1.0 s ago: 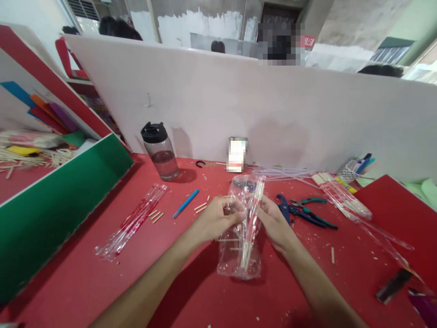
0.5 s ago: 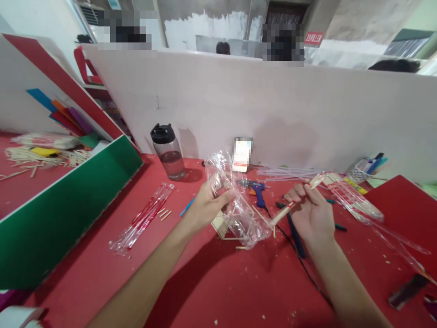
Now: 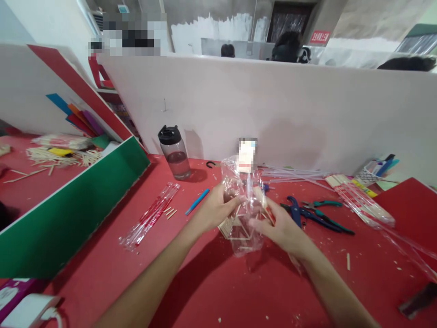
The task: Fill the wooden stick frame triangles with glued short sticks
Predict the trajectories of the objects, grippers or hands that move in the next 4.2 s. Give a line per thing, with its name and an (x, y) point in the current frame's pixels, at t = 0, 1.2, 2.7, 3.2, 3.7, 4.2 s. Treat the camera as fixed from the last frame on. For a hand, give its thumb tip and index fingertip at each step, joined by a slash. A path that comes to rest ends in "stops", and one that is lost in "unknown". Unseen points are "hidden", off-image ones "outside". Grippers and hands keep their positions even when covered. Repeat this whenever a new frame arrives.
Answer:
clear plastic bag: (242, 210) (147, 218) stops
wrapped pair of chopsticks: (274, 224) (285, 238) (316, 207) (342, 225) stops
clear and red chopstick wrapper: (272, 224) (281, 242) (245, 234) (248, 207) (251, 203) (266, 242)
wooden chopstick: hidden hidden (239, 233) (245, 207) (248, 202) (216, 194)
wooden chopstick: hidden hidden (241, 234) (247, 207) (250, 202) (218, 192)
left hand: (246, 196)/(239, 193) (142, 205)/(152, 195) (232, 189)/(228, 192) (241, 187)/(236, 192) (247, 190)/(245, 196) (198, 160)/(198, 167)
right hand: (252, 217)/(251, 204) (257, 207)/(253, 216) (311, 202)/(309, 199) (245, 214)/(245, 226) (248, 208)/(248, 222) (279, 256)/(289, 285)

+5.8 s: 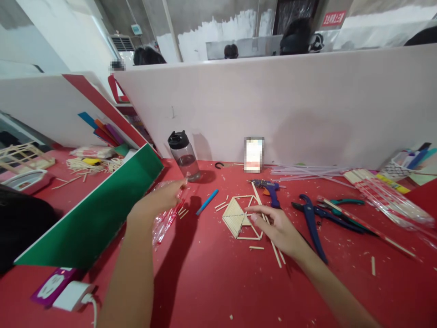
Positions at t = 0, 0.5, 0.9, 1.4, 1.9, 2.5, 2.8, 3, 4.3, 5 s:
wooden chopstick: (268, 224) (267, 222) (264, 226) (250, 215) (251, 212) (255, 203) (249, 209) (247, 214) (240, 217) (240, 216)
wooden chopstick: (270, 224) (267, 221) (264, 224) (294, 245) (298, 255) (297, 258) stops
dark blue cutting pliers: (312, 226) (312, 226) (312, 226) (312, 226) (312, 226) (312, 226) (312, 226) (312, 226) hidden (257, 198)
left hand: (180, 200)/(186, 189) (185, 195)/(188, 195) (252, 195)/(250, 192) (234, 183)/(230, 184) (237, 186)/(232, 189) (235, 182)/(231, 185) (238, 182)/(234, 180) (246, 189)/(243, 183) (249, 190)/(246, 173) (249, 192)/(249, 173)
right hand: (251, 215)/(243, 213) (260, 212)/(253, 210) (255, 224)/(262, 223) (275, 237)/(279, 236) (288, 254)/(286, 248) (268, 220)/(273, 225) (252, 224)/(258, 235) (253, 222)/(254, 222) unknown

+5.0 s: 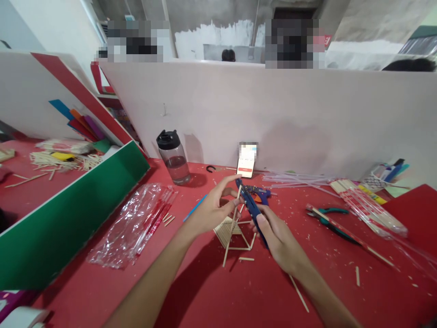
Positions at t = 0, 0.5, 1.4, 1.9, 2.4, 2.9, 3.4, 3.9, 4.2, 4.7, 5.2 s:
wooden chopstick: (232, 226) (230, 226) (218, 230) (190, 225) (211, 239) (226, 247) (246, 209) (250, 210) (250, 209) (269, 235) (266, 239)
dark blue cutting pliers: (252, 209) (251, 205) (247, 209) (225, 214) (305, 206) (306, 236) (303, 231) stops
left hand: (242, 201)/(243, 179) (240, 201)/(242, 181) (235, 198)/(240, 182) (210, 195)/(214, 184) (218, 193)/(212, 194) (232, 198)/(225, 199) (238, 195)/(233, 198) (242, 200)/(236, 208) (241, 200)/(236, 207) (235, 196)/(233, 201) (235, 194)/(236, 193)
right hand: (257, 215)/(250, 212) (257, 216)/(250, 212) (252, 214)/(247, 226) (227, 198)/(223, 218) (300, 212)/(308, 216) (294, 224)/(302, 215) (238, 204)/(232, 205) (243, 209)/(236, 208) (241, 208)/(237, 205) (253, 199)/(251, 194) (246, 204)/(245, 198)

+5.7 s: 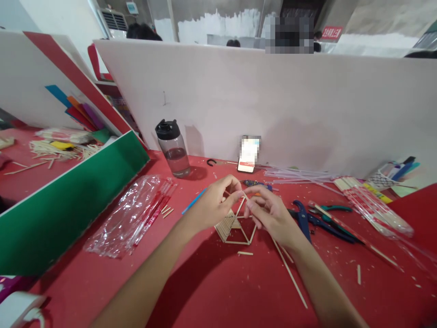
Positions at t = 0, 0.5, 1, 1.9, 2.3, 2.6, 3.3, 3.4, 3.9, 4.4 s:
wooden chopstick: (268, 227) (251, 205) (268, 236) (264, 250) (269, 234) (270, 238) (284, 232) (283, 232) (265, 226) (263, 227)
left hand: (244, 191)/(240, 196) (241, 194)/(237, 200) (238, 196)/(238, 200) (239, 193)/(237, 196) (232, 194)/(232, 198) (208, 185)/(210, 180) (250, 206)/(245, 210) (250, 209)/(245, 213) (233, 219)/(234, 221) (208, 208)/(211, 209)
right hand: (246, 201)/(243, 198) (245, 201)/(242, 200) (244, 199)/(241, 195) (240, 202)/(239, 199) (250, 195)/(248, 189) (248, 198)/(248, 195) (247, 213)/(247, 209) (247, 214)/(246, 210) (252, 221)/(247, 224) (252, 226)/(248, 230)

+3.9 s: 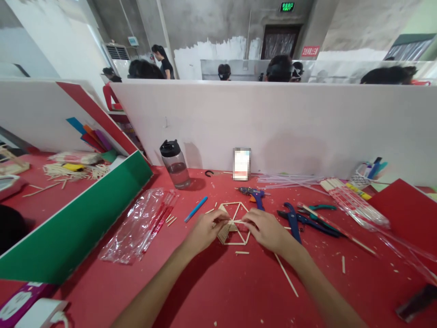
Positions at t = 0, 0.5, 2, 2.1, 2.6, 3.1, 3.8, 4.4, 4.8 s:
left hand: (229, 221)/(230, 223) (207, 213)/(210, 214) (223, 237)/(228, 233) (223, 236)/(227, 235) (223, 234)/(228, 236) (225, 232)/(227, 236) (231, 230)/(233, 227) (233, 229)/(237, 219) (232, 228)/(236, 227)
right hand: (246, 222)/(242, 226) (246, 227)/(244, 231) (244, 228)/(242, 234) stops

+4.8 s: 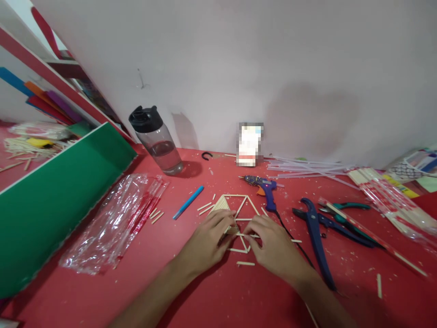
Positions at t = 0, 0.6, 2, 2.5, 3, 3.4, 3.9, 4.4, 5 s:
wooden chopstick: (264, 238) (265, 238) (266, 238) (264, 239) (264, 239) (255, 238) (246, 238) (255, 240) (259, 242)
blue pen: (188, 202) (188, 202) (188, 202) (188, 202) (188, 202) (188, 202) (180, 210) (190, 205) hidden
right hand: (250, 235)/(246, 240) (246, 235)/(245, 239) (246, 236)/(245, 239) (275, 219)/(273, 222) (273, 224)/(273, 230) (240, 213)/(241, 219) (177, 215)/(180, 211) (192, 207)/(191, 206) (222, 192)/(198, 175)

